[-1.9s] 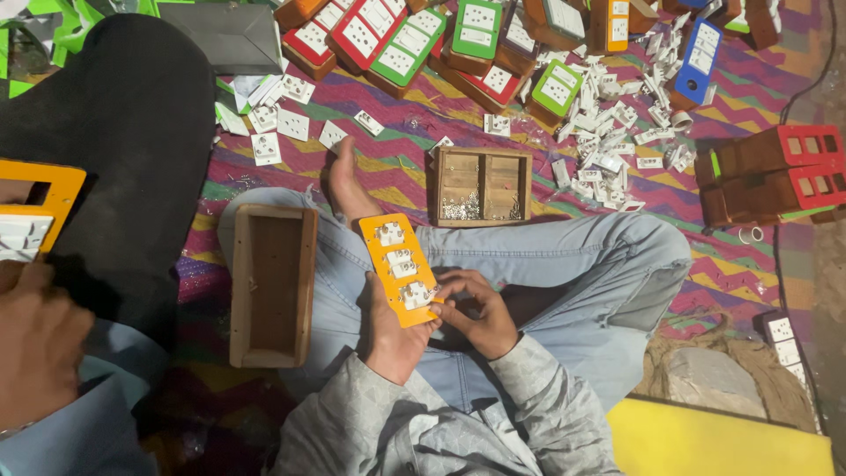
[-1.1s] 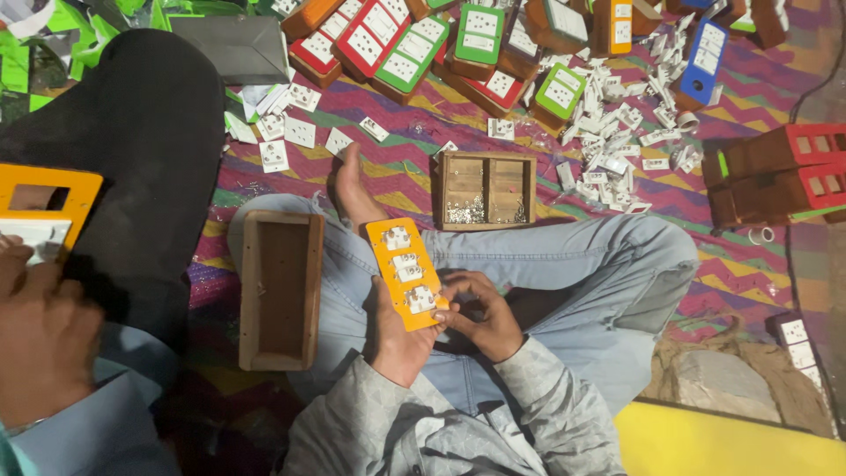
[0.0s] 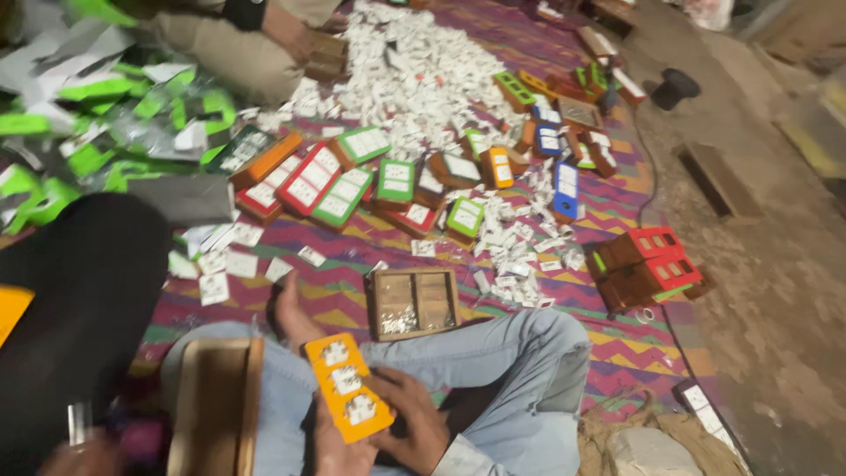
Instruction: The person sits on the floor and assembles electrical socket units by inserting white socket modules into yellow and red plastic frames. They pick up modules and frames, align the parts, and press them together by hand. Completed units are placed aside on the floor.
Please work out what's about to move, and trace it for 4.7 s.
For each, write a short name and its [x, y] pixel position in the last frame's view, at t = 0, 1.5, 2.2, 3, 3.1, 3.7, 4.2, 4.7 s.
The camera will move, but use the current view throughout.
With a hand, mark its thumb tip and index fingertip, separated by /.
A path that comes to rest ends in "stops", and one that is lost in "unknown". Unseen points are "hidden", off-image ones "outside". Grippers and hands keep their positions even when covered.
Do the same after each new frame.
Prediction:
yellow faceplate with white sockets: [348, 386] [301, 409] [276, 406] [264, 410] [269, 407] [286, 401] [380, 359] [430, 182]
wooden socket box: [215, 405] [215, 405] [215, 405] [212, 412] [211, 414] [209, 419] [347, 355] [414, 184]
left hand: [319, 392]/[358, 378] [96, 400]/[87, 385] [16, 302]/[13, 294] outside outside outside [412, 441]/[407, 426] [387, 416]/[391, 419]
right hand: [372, 442]/[370, 381] [332, 334]/[331, 311] [287, 447]/[255, 338] [270, 378]/[204, 382] [277, 370]/[219, 378] [325, 425]/[312, 358] [374, 406]/[393, 355] [416, 201]/[438, 190]

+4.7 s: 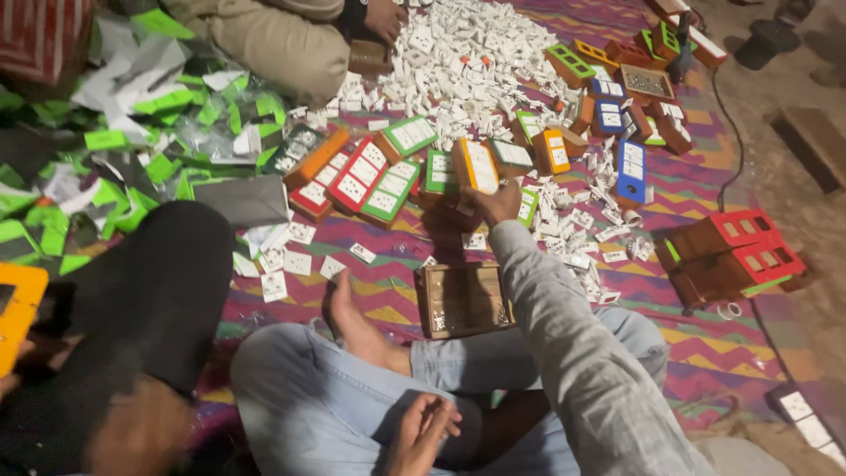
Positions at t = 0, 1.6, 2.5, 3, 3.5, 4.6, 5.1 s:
yellow faceplate with white sockets: [478, 167] [456, 133] stops
wooden socket box: [463, 169] [451, 148] stops
right hand: [465, 187]/[488, 175] [710, 288]/[743, 267] [331, 228]/[341, 201] [336, 195]/[342, 165] [336, 183]/[347, 150] [332, 185]/[349, 157] [335, 190]/[358, 151]

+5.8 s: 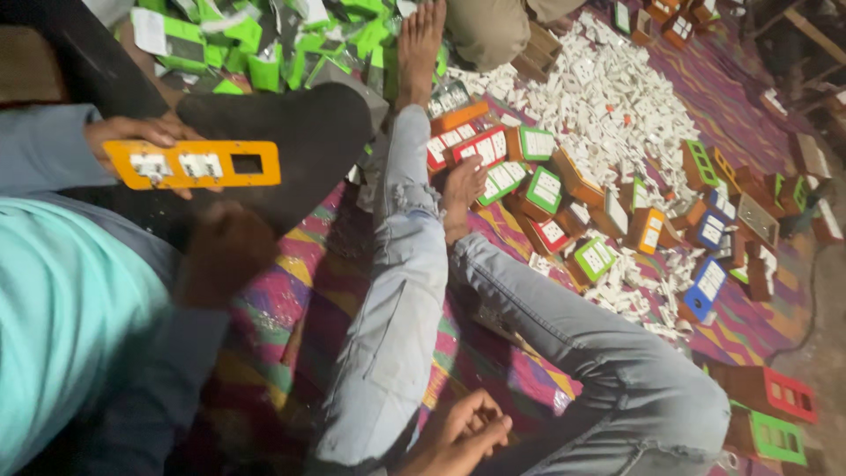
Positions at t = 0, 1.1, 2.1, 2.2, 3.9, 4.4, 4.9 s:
red three-slot faceplate: hidden [559, 452] [467, 358] [460, 355] [443, 347] [393, 438] hidden
wooden socket box: hidden [537, 419] [453, 339] [446, 337] [437, 326] [389, 404] hidden
left hand: [502, 418]/[494, 423] [452, 97]/[474, 95] [427, 349]/[434, 333] [416, 351]/[423, 336] [403, 351]/[401, 327] [166, 208]/[168, 201] [331, 281]/[335, 273]
right hand: [480, 146]/[486, 151] [560, 436]/[557, 433] [409, 405]/[423, 378] [406, 400]/[421, 375] [457, 370]/[478, 358] [451, 242]/[460, 222] [403, 48]/[421, 23]

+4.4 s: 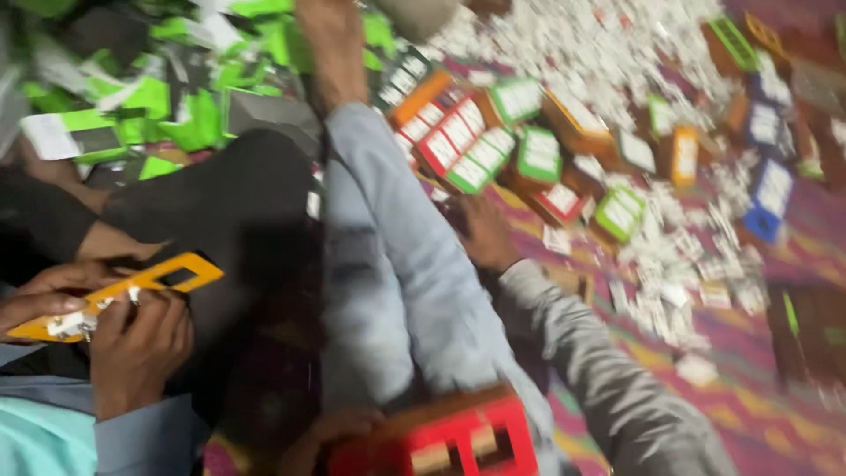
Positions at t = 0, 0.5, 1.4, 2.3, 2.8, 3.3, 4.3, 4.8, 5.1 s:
red three-slot faceplate: [443, 447] hidden hidden hidden hidden hidden [474, 406] [528, 380] [489, 367]
wooden socket box: [430, 413] hidden hidden hidden hidden hidden [466, 387] hidden hidden
white switch module: hidden hidden hidden hidden hidden hidden hidden [638, 345] [546, 357]
left hand: [143, 292]/[141, 286] [340, 301]/[342, 292] [376, 273]/[364, 269] [344, 430]/[356, 404] [269, 393]/[284, 369] [254, 379]/[257, 351] [342, 58]/[336, 38] outside [472, 309]/[475, 286]
right hand: [455, 219]/[458, 195] [328, 29]/outside [325, 24]/outside [328, 23]/outside [324, 23]/[333, 0] [323, 22]/[332, 2] [484, 248]/[489, 238] [627, 326]/[625, 322] [530, 341]/[538, 334]

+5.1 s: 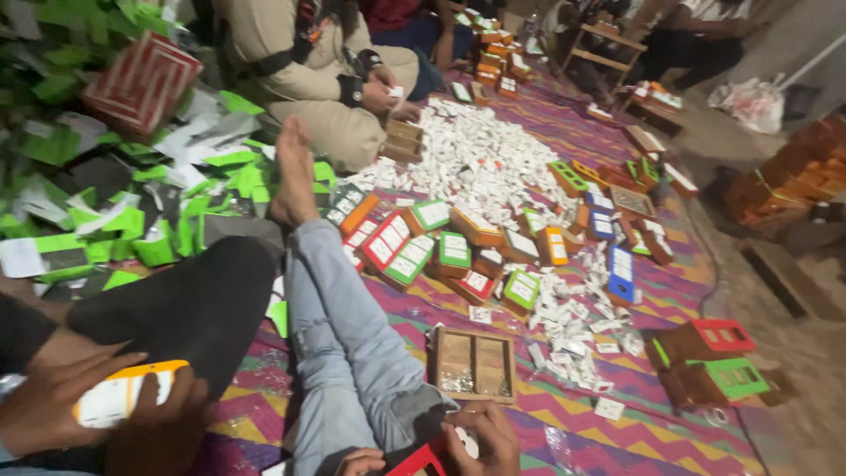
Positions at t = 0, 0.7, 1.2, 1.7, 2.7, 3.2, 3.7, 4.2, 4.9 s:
red three-slot faceplate: [418, 464] [436, 469] [420, 472] [416, 471] outside outside outside stops
wooden socket box: hidden hidden hidden [402, 452] outside outside outside stops
white switch module: [465, 442] [501, 444] [476, 443] [462, 445] [428, 450] [437, 418] [457, 416] [444, 380] [426, 336]
left hand: [393, 400]/[394, 379] [184, 417]/[179, 414] [292, 453]/[292, 449] [279, 400]/[232, 368] [350, 438]/[347, 419] outside/[388, 474] outside outside outside
right hand: [450, 429]/[455, 420] [475, 429]/[481, 420] [456, 430]/[457, 420] [455, 406]/[461, 395] [447, 428]/[450, 420] [490, 388]/[479, 385] [507, 394]/[487, 376] [473, 353]/[464, 343] [474, 336]/[465, 329]

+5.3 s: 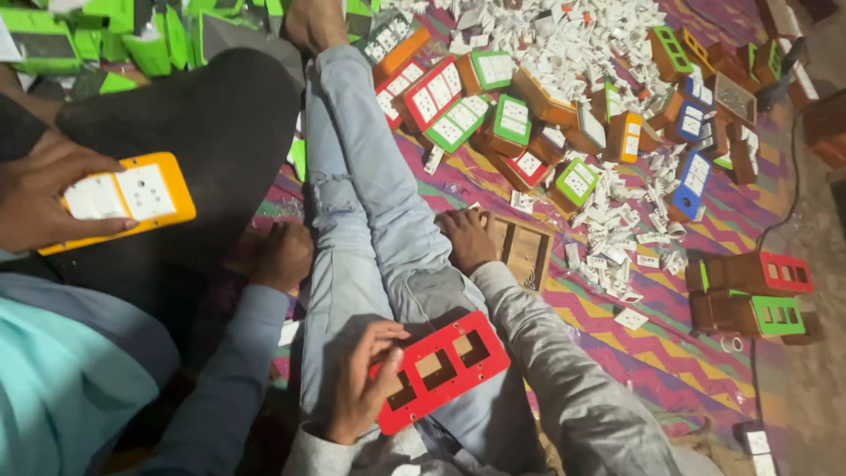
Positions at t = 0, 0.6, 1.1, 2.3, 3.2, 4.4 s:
red three-slot faceplate: [435, 370] [456, 335] [465, 338] [486, 331] [483, 337] [447, 344]
wooden socket box: [431, 362] [446, 323] [449, 338] [464, 328] [457, 327] [449, 293]
white socket module: [495, 246] [558, 283] [500, 340] [460, 352] [465, 354] hidden
left hand: [397, 354]/[400, 335] [416, 363]/[409, 318] [428, 367]/[423, 317] [443, 397]/[445, 314] [448, 392]/[443, 318] [428, 356]/[403, 292]
right hand: [446, 237]/[441, 216] [537, 279]/[533, 255] [488, 352]/[511, 306] [452, 359]/[480, 331] [450, 357]/[468, 333] [435, 400]/[440, 407]

